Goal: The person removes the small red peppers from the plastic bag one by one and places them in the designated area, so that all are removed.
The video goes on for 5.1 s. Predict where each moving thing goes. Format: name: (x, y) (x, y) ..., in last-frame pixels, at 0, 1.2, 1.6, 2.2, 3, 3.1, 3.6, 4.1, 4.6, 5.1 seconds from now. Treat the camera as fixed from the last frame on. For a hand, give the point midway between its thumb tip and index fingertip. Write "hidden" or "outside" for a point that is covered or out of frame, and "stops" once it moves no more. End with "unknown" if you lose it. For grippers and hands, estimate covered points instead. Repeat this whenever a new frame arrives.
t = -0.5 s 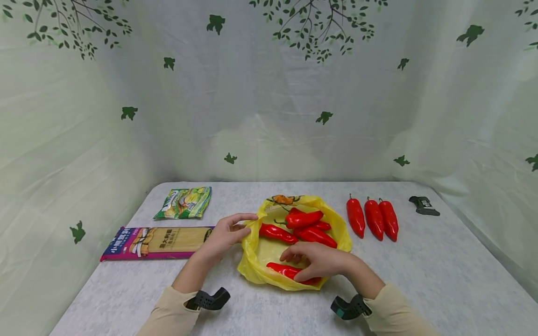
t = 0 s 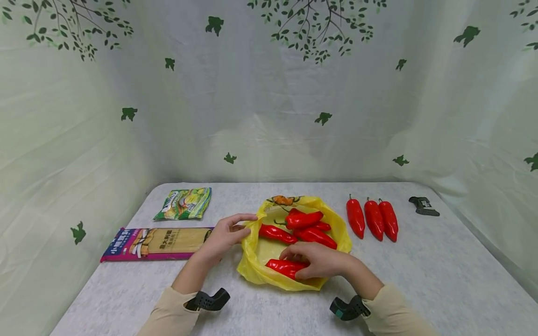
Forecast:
red pepper: (293, 271) (300, 252) (307, 239) (319, 227) (345, 209) (348, 209) (364, 204) (376, 203) (387, 204) (396, 206)
right hand: (279, 269) (288, 249) (295, 236) (305, 218) (332, 199) (336, 197) (354, 191) (367, 191) (381, 192) (391, 196)

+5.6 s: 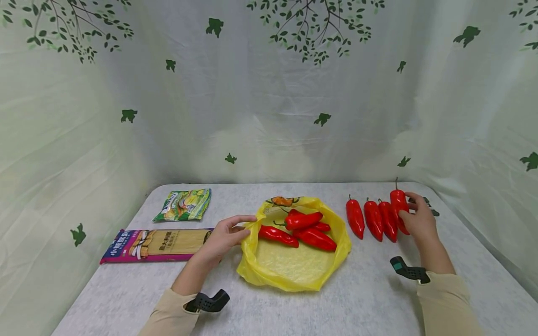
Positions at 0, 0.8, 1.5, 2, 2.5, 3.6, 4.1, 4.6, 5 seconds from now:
red pepper: (401, 211) (404, 217) (403, 221) stops
right hand: (397, 203) (401, 211) (397, 215) (398, 211) (393, 199) (351, 191) (331, 195) (312, 205) (301, 214)

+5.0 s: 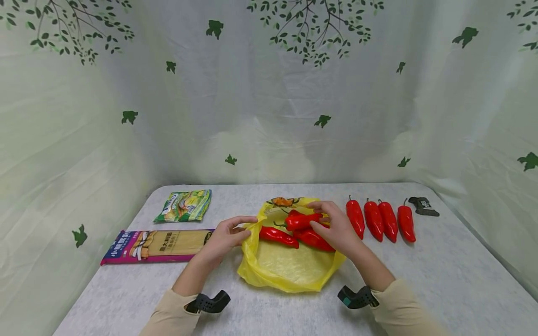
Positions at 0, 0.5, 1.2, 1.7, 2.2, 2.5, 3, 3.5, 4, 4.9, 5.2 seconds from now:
red pepper: (303, 221) (303, 221) (302, 224) (302, 230) (302, 224) (303, 219) (309, 214) (320, 209) (336, 207) (356, 209) (363, 219)
right hand: (301, 215) (293, 223) (291, 226) (291, 231) (291, 225) (294, 219) (300, 212) (311, 205) (325, 195) (347, 194) (351, 204)

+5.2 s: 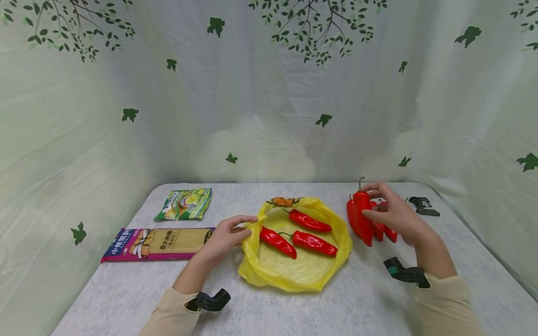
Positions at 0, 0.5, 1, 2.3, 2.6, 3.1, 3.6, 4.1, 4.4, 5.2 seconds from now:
red pepper: (364, 217) (371, 246) (371, 255) (367, 262) stops
red pepper: (314, 244) (314, 244) (314, 244) (314, 244) (314, 244) (314, 244) (314, 244) (315, 239) (313, 241) (314, 231)
right hand: (352, 203) (354, 231) (355, 239) (348, 215) (331, 210) (302, 227) (296, 237) (295, 238) (293, 241) (291, 226)

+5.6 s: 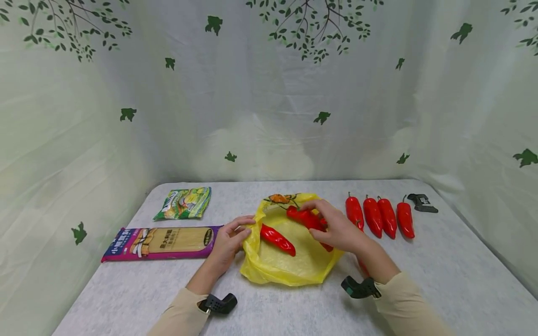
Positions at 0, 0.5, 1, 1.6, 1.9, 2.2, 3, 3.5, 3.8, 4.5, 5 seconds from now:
red pepper: (318, 229) (329, 230) (345, 221) (363, 226) (372, 230) (381, 234) (384, 249) (382, 255) stops
right hand: (297, 220) (313, 216) (329, 206) (347, 210) (353, 211) (360, 214) (365, 228) (364, 233) (364, 235) (364, 229) (355, 217)

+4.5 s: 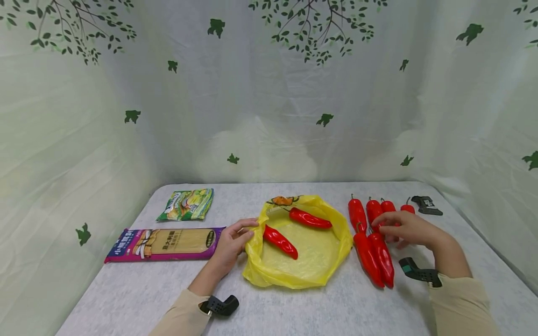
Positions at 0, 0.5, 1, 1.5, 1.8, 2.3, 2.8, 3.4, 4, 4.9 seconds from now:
red pepper: (281, 242) (281, 242) (281, 242) (281, 242) (281, 242) (281, 242) (281, 242) (280, 241) (285, 235) (298, 220)
right hand: (367, 232) (358, 219) (341, 216) (326, 218) (314, 223) (297, 228) (282, 237) (276, 241) (284, 237) (299, 216)

